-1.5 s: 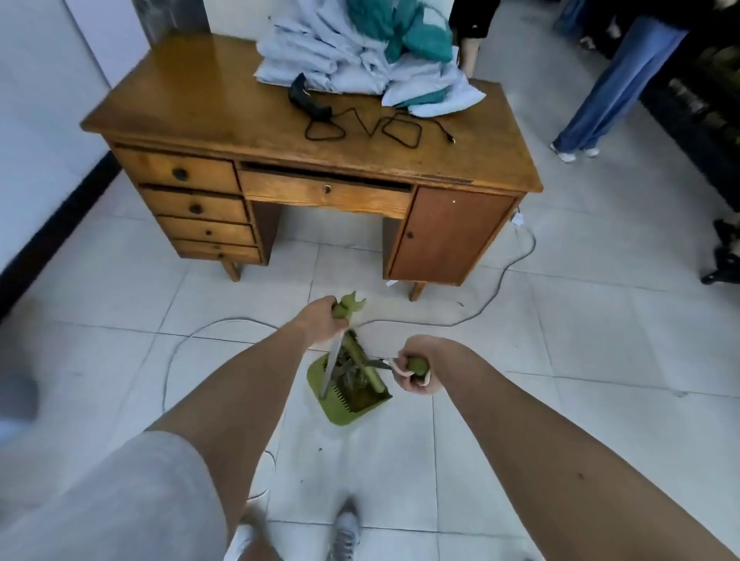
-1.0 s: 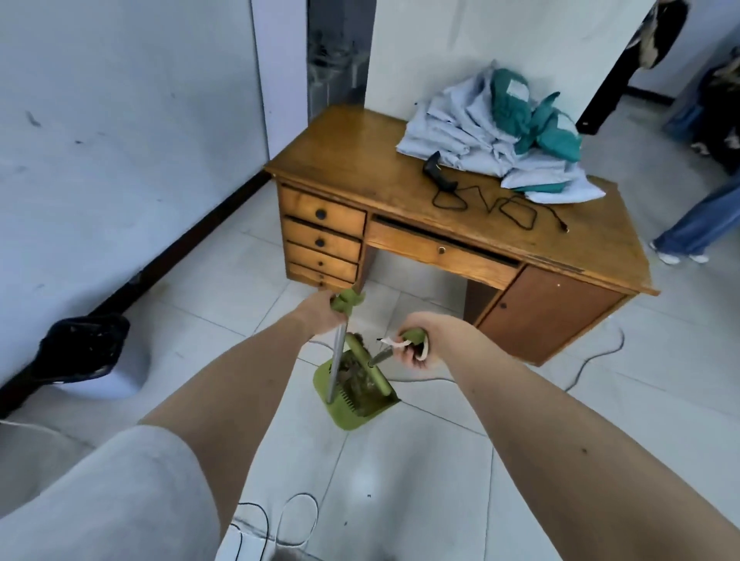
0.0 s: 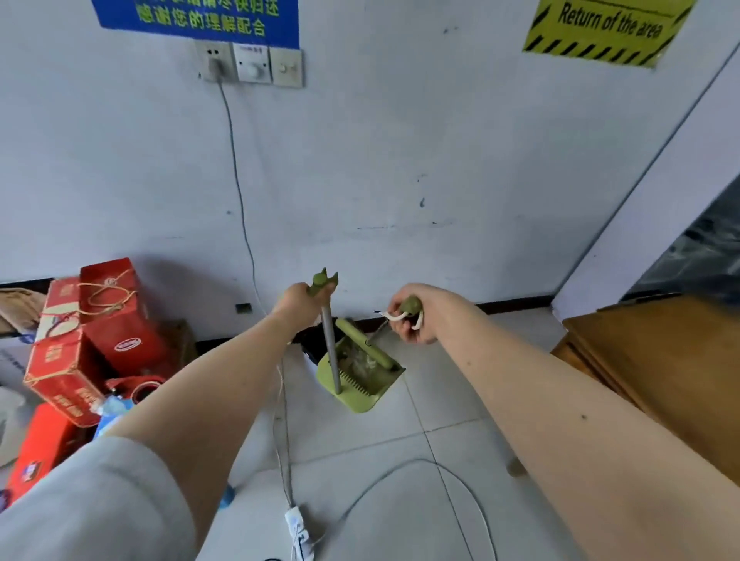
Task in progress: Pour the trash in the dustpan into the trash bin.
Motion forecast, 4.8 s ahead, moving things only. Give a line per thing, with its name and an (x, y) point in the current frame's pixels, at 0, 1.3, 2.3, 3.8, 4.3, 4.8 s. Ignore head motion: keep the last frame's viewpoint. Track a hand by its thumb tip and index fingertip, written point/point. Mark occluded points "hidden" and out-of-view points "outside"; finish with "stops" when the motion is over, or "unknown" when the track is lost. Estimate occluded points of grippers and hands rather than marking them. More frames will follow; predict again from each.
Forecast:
green long-handled dustpan: (353, 375) (361, 316) (343, 307) hidden hidden (343, 316)
green broom with white hanging loop: (379, 330) (362, 255) (345, 260) hidden (353, 273) (346, 280)
clump of paper scraps and debris: (362, 367) (356, 304) (336, 310) hidden hidden (339, 332)
left hand: (333, 282)/(318, 305) (271, 269)/(279, 291) (230, 322)/(242, 320) unknown
right hand: (392, 319)/(393, 319) (377, 252)/(380, 254) (365, 259)/(369, 259) unknown

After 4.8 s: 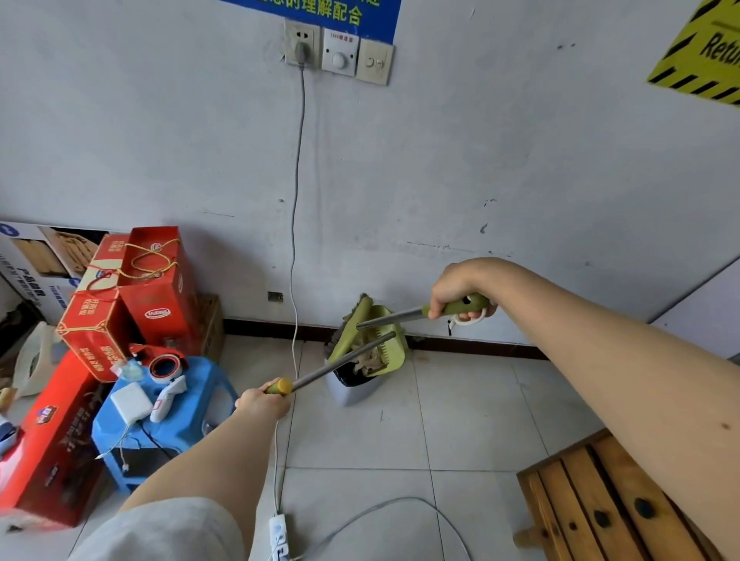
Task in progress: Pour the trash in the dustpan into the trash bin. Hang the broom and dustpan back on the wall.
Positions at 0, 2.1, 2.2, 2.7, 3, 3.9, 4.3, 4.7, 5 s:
green long-handled dustpan: (377, 345) (392, 339) (391, 337) (392, 333) (392, 333) (461, 361) (511, 339) (598, 260) (675, 254)
green broom with white hanging loop: (393, 318) (431, 289) (438, 286) (424, 296) (419, 298) (496, 273) (615, 239) outside outside
left hand: (257, 392)/(247, 390) (273, 373)/(273, 370) (272, 386)/(270, 385) (282, 385)/(277, 389) (286, 384)/(284, 387) (459, 265)/(443, 268) (549, 171)/(539, 172) (640, 121)/(652, 118) (739, 103)/outside
right hand: (436, 315)/(452, 311) (476, 286)/(489, 281) (481, 283)/(493, 280) (468, 291)/(475, 291) (464, 291)/(469, 291) (538, 225)/(526, 232) (670, 129)/(667, 128) outside outside

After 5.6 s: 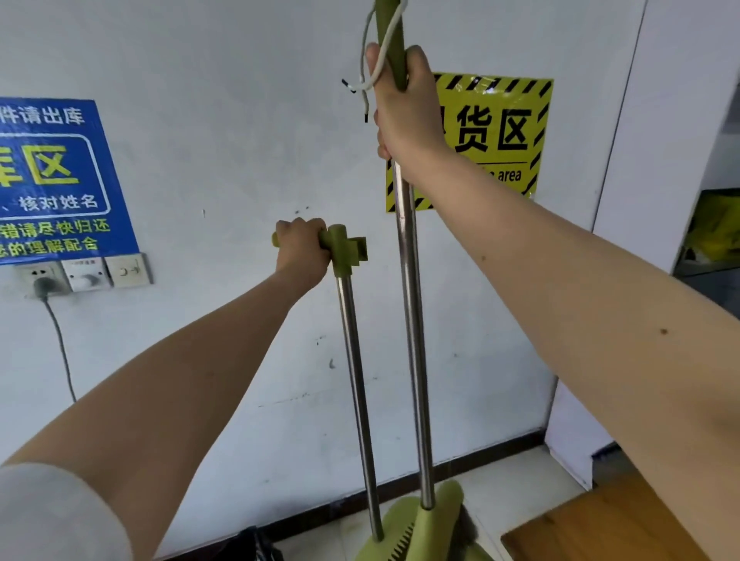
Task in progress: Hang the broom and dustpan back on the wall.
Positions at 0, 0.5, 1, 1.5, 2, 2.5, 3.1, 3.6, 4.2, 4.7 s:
green long-handled dustpan: (365, 451) (366, 422) (355, 410) (366, 404) (353, 402) (338, 356) (305, 328) (291, 304) (302, 283) (302, 286)
green broom with white hanging loop: (414, 301) (380, 306) (378, 301) (376, 303) (378, 307) (347, 282) (311, 263) (311, 281) (317, 260) (313, 269)
left hand: (312, 246)/(323, 247) (334, 247)/(339, 247) (340, 248)/(347, 244) (333, 257)/(346, 250) (339, 258)/(351, 255) (319, 285)/(329, 281) (294, 305)/(296, 295) (306, 225)/(313, 228) (294, 205)/(298, 212) (296, 211)/(292, 221)
right hand: (374, 52)/(393, 85) (360, 127)/(371, 120) (366, 126)/(380, 133) (338, 125)/(358, 142) (354, 129)/(388, 121) (331, 127)/(347, 112) (301, 151)/(300, 167) (296, 211)/(301, 221) (318, 204)/(320, 202) (313, 211)/(314, 212)

